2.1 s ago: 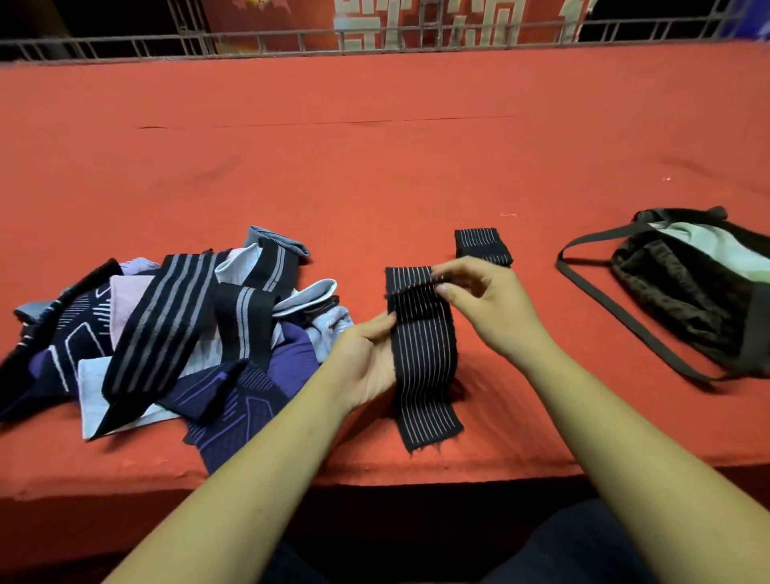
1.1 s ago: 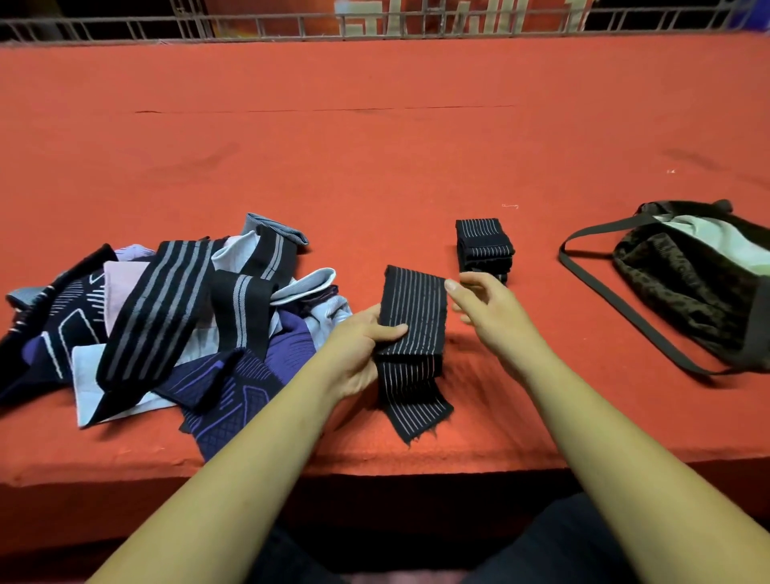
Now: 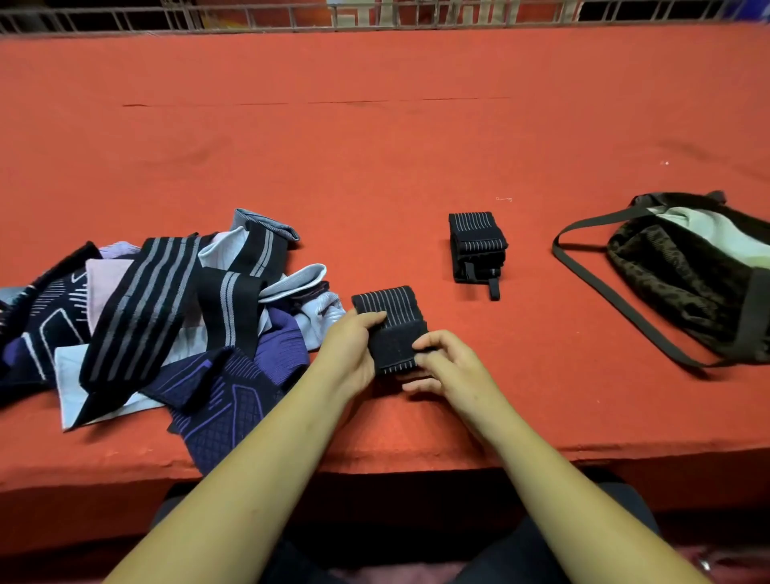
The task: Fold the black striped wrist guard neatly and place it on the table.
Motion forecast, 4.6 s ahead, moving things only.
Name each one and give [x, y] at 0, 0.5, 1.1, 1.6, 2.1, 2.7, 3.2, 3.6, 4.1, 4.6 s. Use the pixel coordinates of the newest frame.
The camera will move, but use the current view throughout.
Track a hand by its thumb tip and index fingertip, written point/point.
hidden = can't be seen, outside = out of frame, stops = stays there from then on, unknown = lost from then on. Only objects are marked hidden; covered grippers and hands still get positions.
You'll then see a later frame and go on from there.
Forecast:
black pinstriped wrist guard: [392, 328] [400, 270] [417, 253] stops
black wrist guard with two grey stripes: [233, 293] [233, 293] [233, 293] [233, 293] [229, 299] [271, 289] [298, 280] [372, 248] [363, 341] [381, 358]
grey knee pad: [265, 223] [265, 223] [265, 223] [265, 223] [265, 223] [265, 223] [265, 223] [301, 242] [319, 262] [351, 262]
left hand: [388, 318]/[395, 305] [385, 253]/[393, 250] [394, 243]/[392, 234] [239, 245]/[246, 247] [206, 312]/[205, 309] [245, 280]/[258, 261] [292, 380]/[257, 328] [293, 341]/[262, 327] [344, 305]/[350, 298] [350, 287]/[326, 251]
right hand: [418, 359]/[414, 351] [419, 291]/[419, 289] [429, 272]/[431, 272] [314, 273]/[328, 258] [258, 290]/[234, 295] [303, 266]/[289, 257] [300, 217]/[293, 227] [351, 196]/[351, 211] [366, 335]/[370, 349] [375, 295]/[371, 302]

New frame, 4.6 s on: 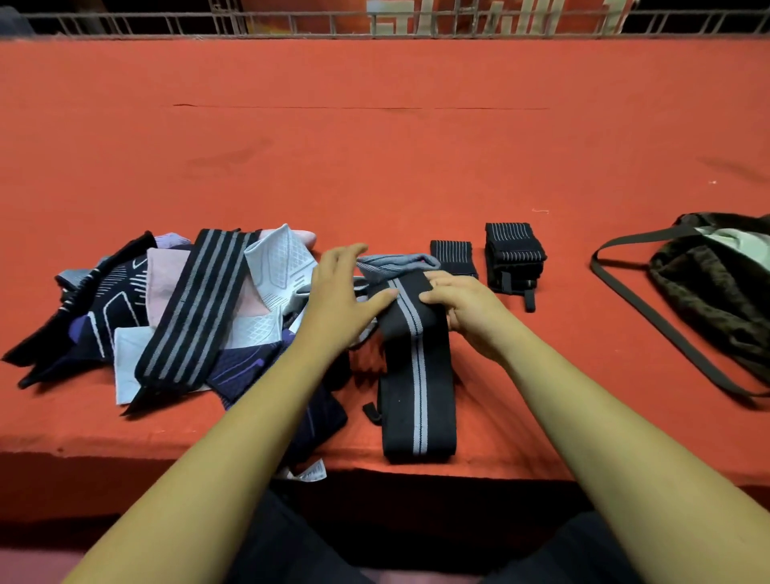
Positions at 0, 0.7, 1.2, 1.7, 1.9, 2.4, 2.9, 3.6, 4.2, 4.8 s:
black wrist guard with two grey stripes: [416, 361] [453, 371] [460, 367] [444, 350] [446, 355] [469, 307] [436, 333] [437, 341] [459, 311] [434, 323]
grey knee pad: [391, 265] [357, 275] [368, 268] [363, 260] stops
left hand: [392, 290]/[370, 253] [322, 256]/[326, 269] [345, 237]/[340, 248] [439, 289]/[443, 289] [449, 308]/[459, 306] [473, 318]/[496, 335] [416, 281]/[460, 296] [450, 325]/[458, 302] [450, 303]/[492, 334] [404, 268]/[461, 277]
right hand: [417, 299]/[411, 306] [460, 309]/[454, 286] [490, 302]/[485, 274] [459, 281]/[455, 299] [451, 280]/[458, 284] [508, 179]/[511, 179] [469, 280]/[460, 275] [463, 263]/[476, 267] [488, 220]/[493, 207] [480, 256]/[472, 240]

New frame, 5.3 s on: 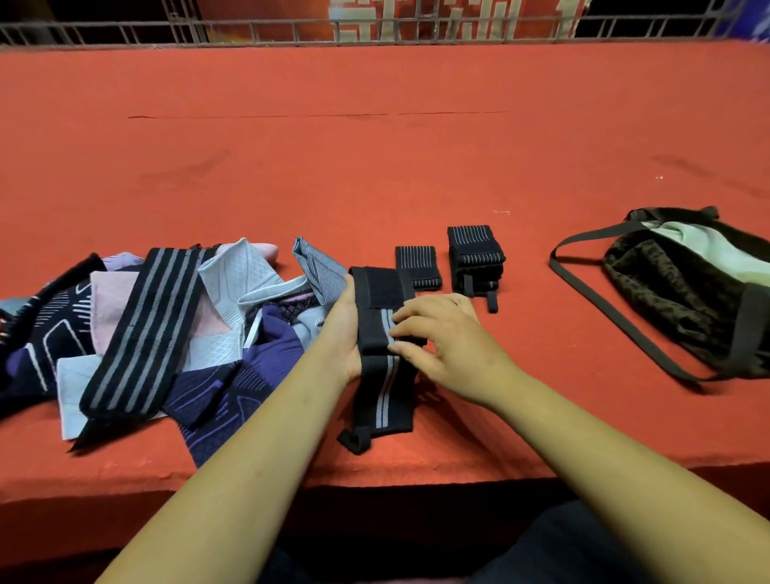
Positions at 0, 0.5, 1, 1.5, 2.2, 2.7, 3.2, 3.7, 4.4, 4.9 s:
black wrist guard with two grey stripes: [385, 343] [399, 346] [407, 310] [382, 327] [401, 302] [407, 247] [412, 251] [403, 253] stops
black wrist guard with four grey stripes: [142, 335] [142, 335] [142, 335] [142, 335] [142, 335] [142, 335] [142, 335] [142, 335] [176, 316] [240, 277]
left hand: [356, 269]/[416, 292] [369, 273]/[442, 322] [362, 289]/[444, 326] [344, 288]/[393, 305] [386, 273]/[395, 289] [397, 252]/[394, 255] [396, 258]/[396, 266] [280, 267]/[281, 273] [162, 311]/[147, 313] [221, 263]/[243, 273]
right hand: [392, 343]/[393, 340] [412, 303]/[419, 306] [425, 240]/[430, 235] [424, 363]/[394, 334] [412, 315]/[415, 320] [422, 264]/[417, 265] [425, 280]/[427, 283] [322, 291]/[330, 282] [235, 313]/[245, 300] [248, 251]/[232, 259]

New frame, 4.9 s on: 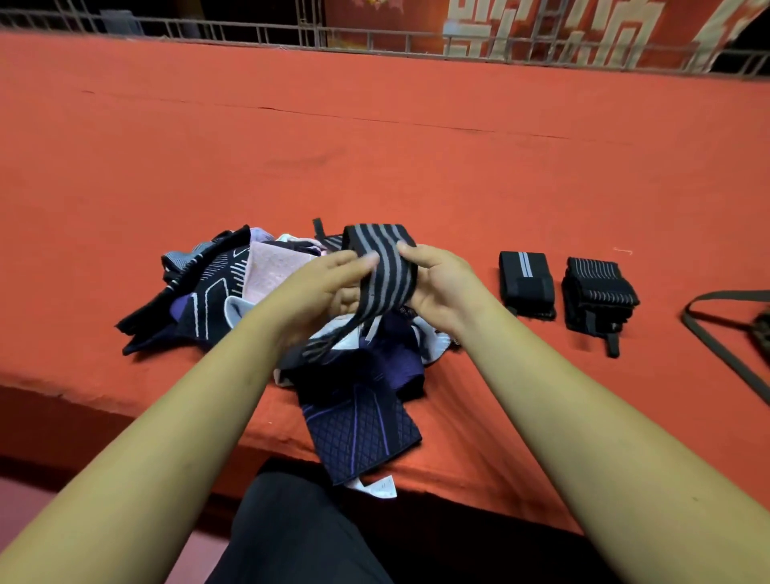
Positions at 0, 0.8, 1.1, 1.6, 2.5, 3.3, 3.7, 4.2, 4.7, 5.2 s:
black wrist guard with four grey stripes: [383, 271] [416, 340] [453, 335] [414, 413] [403, 392] [471, 395] [497, 365] [530, 398] [509, 408] [498, 404]
light blue knee pad: [241, 313] [241, 313] [241, 313] [275, 322] [284, 341] [273, 352] stops
left hand: [380, 257]/[387, 268] [384, 279]/[394, 281] [417, 297]/[428, 313] [359, 331]/[355, 335] [300, 367]/[305, 371] [497, 308]/[492, 328] [497, 323]/[503, 330] [559, 379]/[575, 379] [498, 346]/[539, 365] [487, 341]/[522, 353]
right hand: [396, 249]/[378, 253] [423, 322]/[407, 316] [489, 291]/[478, 285] [406, 336]/[424, 297] [383, 339]/[393, 342] [493, 299]/[495, 299] [521, 310]/[536, 329] [606, 237]/[619, 249] [551, 314]/[537, 298] [525, 383]/[504, 358]

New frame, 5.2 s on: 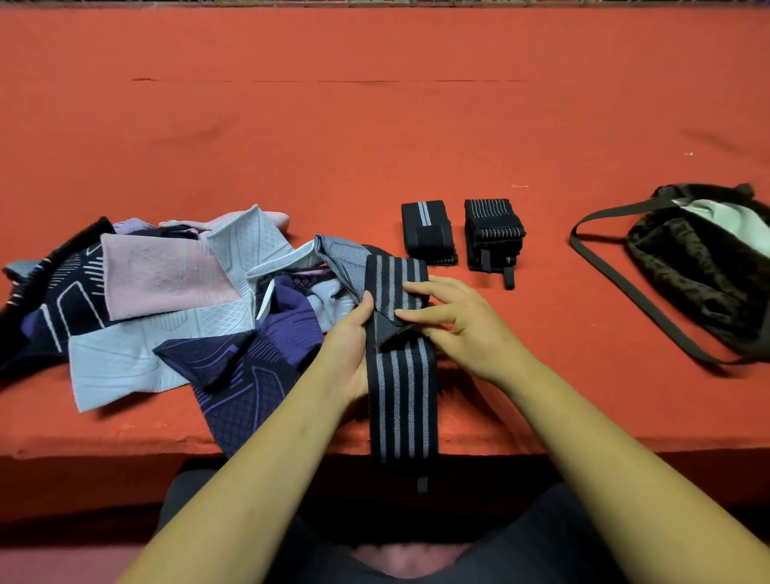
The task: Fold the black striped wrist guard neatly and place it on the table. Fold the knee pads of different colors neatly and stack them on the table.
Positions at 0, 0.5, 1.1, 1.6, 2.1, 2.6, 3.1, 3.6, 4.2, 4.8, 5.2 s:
black wrist guard with four grey stripes: [401, 355] [411, 356] [408, 370] [404, 369] [419, 356] [418, 316] [418, 328] [429, 263] [430, 206] [426, 213] [428, 214]
left hand: [379, 296]/[416, 301] [426, 354]/[438, 325] [379, 317]/[407, 317] [384, 311]/[401, 314] [411, 319]/[416, 309] [400, 326]/[423, 332] [405, 322]/[417, 319] [422, 249]/[427, 271] [413, 215]/[411, 212] [395, 214]/[397, 220] [264, 244]/[269, 252]
right hand: [420, 330]/[397, 310] [417, 276]/[425, 269] [419, 310]/[415, 295] [410, 375]/[403, 364] [421, 315]/[429, 296] [431, 313]/[436, 283] [421, 356]/[422, 325] [440, 264]/[447, 270] [437, 209]/[445, 213] [445, 230]/[452, 221] [356, 249]/[359, 241]

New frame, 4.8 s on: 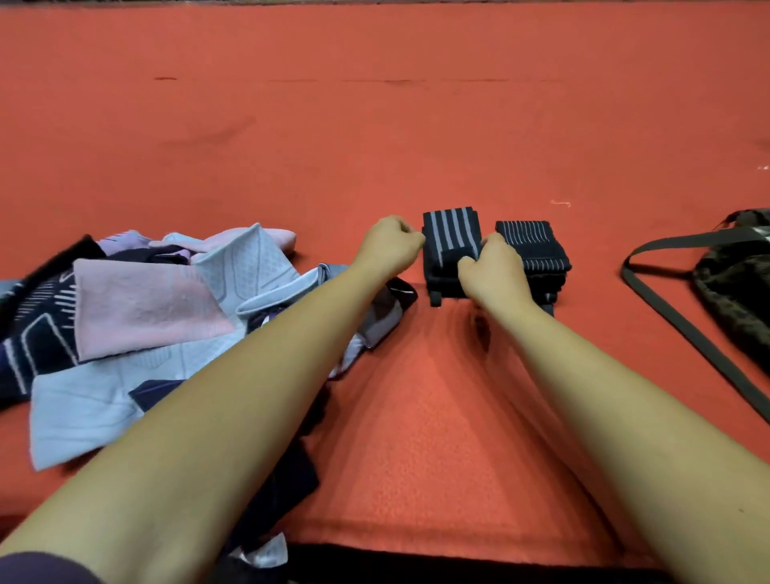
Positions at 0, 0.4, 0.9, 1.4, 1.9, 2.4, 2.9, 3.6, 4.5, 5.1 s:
navy knee pad with purple pattern: [259, 482] [259, 482] [238, 465] [225, 431] [302, 440] [432, 414] [453, 411] [456, 415] [509, 412] [509, 413]
left hand: [414, 239]/[417, 247] [257, 277]/[261, 288] [249, 415]/[243, 392] [210, 359]/[204, 376] [277, 403]/[273, 407] [349, 362]/[342, 351] [370, 378]/[359, 385] [392, 373]/[391, 375] [483, 427]/[483, 371] [494, 437]/[483, 374]
right hand: [473, 260]/[481, 248] [366, 285]/[370, 273] [291, 376]/[299, 367] [245, 382]/[245, 377] [397, 352]/[388, 359] [527, 377]/[543, 410] [549, 406]/[557, 394] [485, 408]/[471, 388] [546, 392]/[554, 407] [554, 377]/[569, 395]

